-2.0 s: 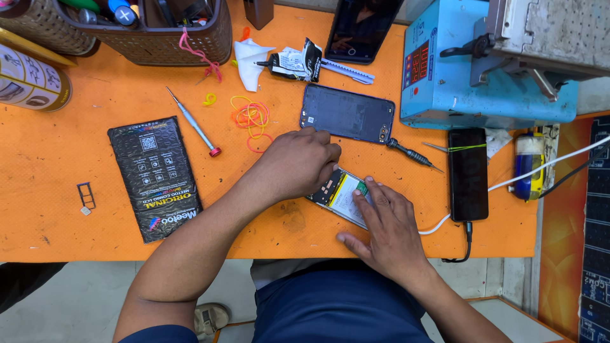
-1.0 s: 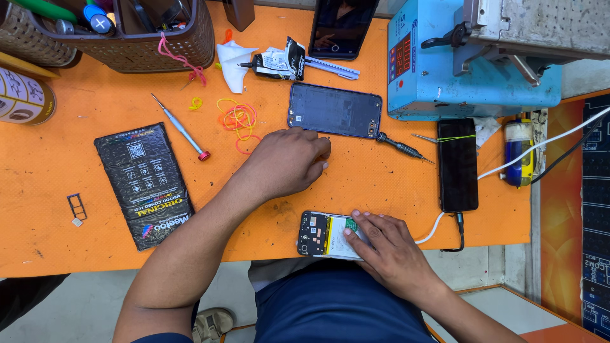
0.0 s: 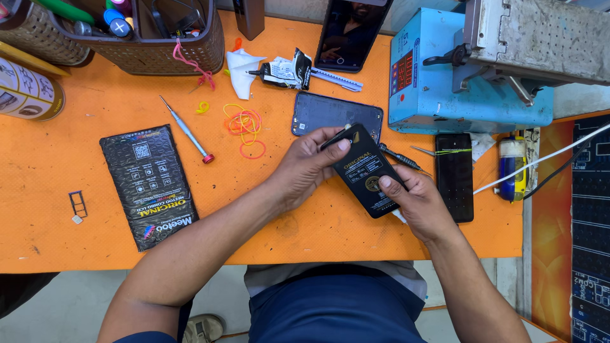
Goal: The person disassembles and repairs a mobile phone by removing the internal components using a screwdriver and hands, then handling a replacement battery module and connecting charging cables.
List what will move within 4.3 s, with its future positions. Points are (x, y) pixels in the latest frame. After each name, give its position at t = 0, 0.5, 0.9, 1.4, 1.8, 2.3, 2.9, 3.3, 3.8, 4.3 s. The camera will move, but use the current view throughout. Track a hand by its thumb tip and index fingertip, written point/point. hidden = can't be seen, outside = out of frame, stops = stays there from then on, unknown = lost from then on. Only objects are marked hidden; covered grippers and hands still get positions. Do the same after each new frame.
black smartphone with printed screen film and open back: (364, 171) (358, 172) (355, 167) (352, 162) stops
white charging cable: (399, 216) (399, 216) (387, 206) (385, 199) stops
left hand: (344, 143)/(351, 135) (345, 150)/(353, 145) (338, 144)/(346, 141) (336, 142)/(341, 139) stops
right hand: (383, 179)/(371, 174) (386, 176)/(370, 177) (392, 208)/(399, 201) (383, 204)/(389, 197) (378, 203)/(383, 197) stops

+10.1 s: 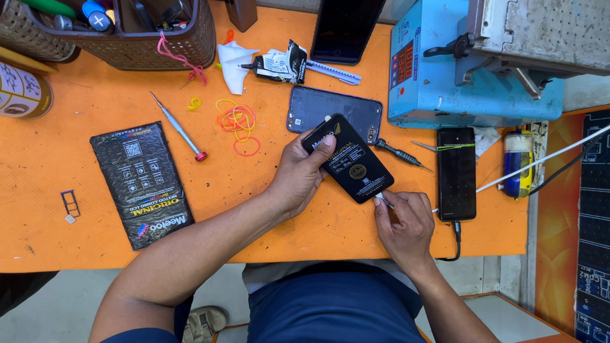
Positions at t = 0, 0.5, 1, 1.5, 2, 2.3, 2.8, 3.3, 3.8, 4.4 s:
black smartphone with printed screen film and open back: (347, 158) (347, 159) (348, 160) (351, 160) (352, 161) (351, 161) (348, 160) (353, 154) (342, 161) (341, 175)
white charging cable: (379, 196) (380, 196) (380, 196) (381, 196) (379, 195) (376, 194) (375, 189) (381, 187) (376, 203) (375, 219)
left hand: (329, 135)/(338, 135) (329, 137)/(338, 135) (329, 136)/(339, 134) (331, 135)/(341, 135) (330, 136)/(340, 137) (331, 134)/(341, 136) (329, 134)/(337, 134) (337, 129)/(343, 126) (326, 135)/(331, 128) (327, 150)/(332, 147)
right hand: (377, 200)/(383, 193) (377, 200)/(383, 193) (378, 200)/(383, 193) (380, 200)/(387, 192) (380, 201)/(385, 191) (379, 202)/(385, 192) (377, 198)/(382, 190) (382, 194)/(387, 186) (388, 194)/(388, 187) (356, 182)/(347, 173)

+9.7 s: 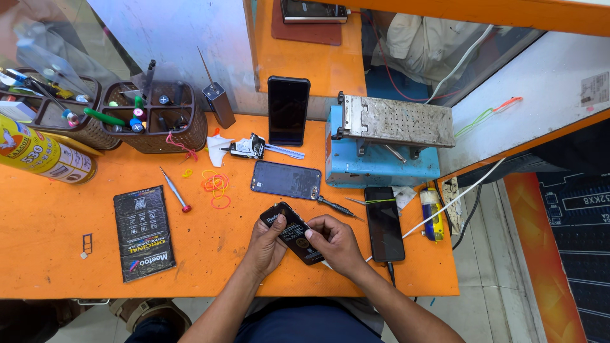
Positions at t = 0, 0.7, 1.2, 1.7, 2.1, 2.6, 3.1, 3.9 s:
black smartphone with printed screen film and open back: (295, 233) (293, 231) (293, 224) (281, 225) (272, 230) (272, 235) (286, 227) (289, 198)
left hand: (281, 217)/(287, 214) (281, 215)/(287, 213) (253, 221)/(259, 206) (256, 233)/(250, 219) (259, 243)/(251, 222) (251, 246)/(243, 233) (251, 244)/(246, 230) (258, 227)/(256, 216)
right hand: (308, 234)/(305, 228) (302, 236)/(302, 232) (300, 237)/(302, 228) (286, 247)/(282, 231) (290, 257)/(282, 243) (277, 238)/(270, 223) (287, 236)/(282, 221) (301, 207)/(300, 195)

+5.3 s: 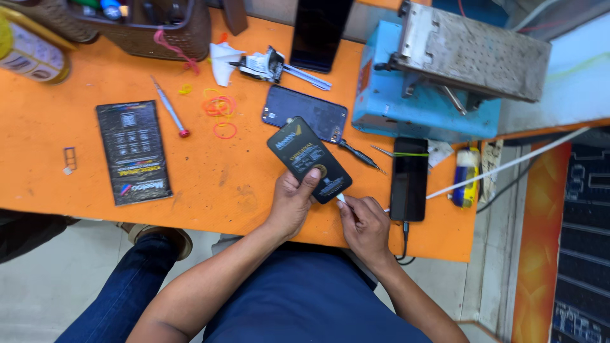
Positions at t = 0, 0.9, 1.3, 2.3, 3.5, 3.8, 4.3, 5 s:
black smartphone with printed screen film and open back: (310, 160) (317, 166) (314, 177) (317, 179) (318, 179) (318, 179) (319, 176) (321, 173)
white charging cable: (341, 198) (347, 221) stops
left hand: (316, 173)/(322, 169) (320, 177)/(328, 173) (305, 169)/(316, 165) (307, 172)/(316, 168) (308, 170)/(318, 167) (309, 170)/(318, 166) (297, 161)/(315, 158) (291, 156)/(319, 153)
right hand: (340, 203)/(342, 198) (345, 182)/(351, 166) (334, 192)/(336, 182) (333, 169)/(328, 167) (336, 167)/(331, 166) (337, 168)/(332, 166) (327, 188)/(350, 154) (359, 185)/(356, 171)

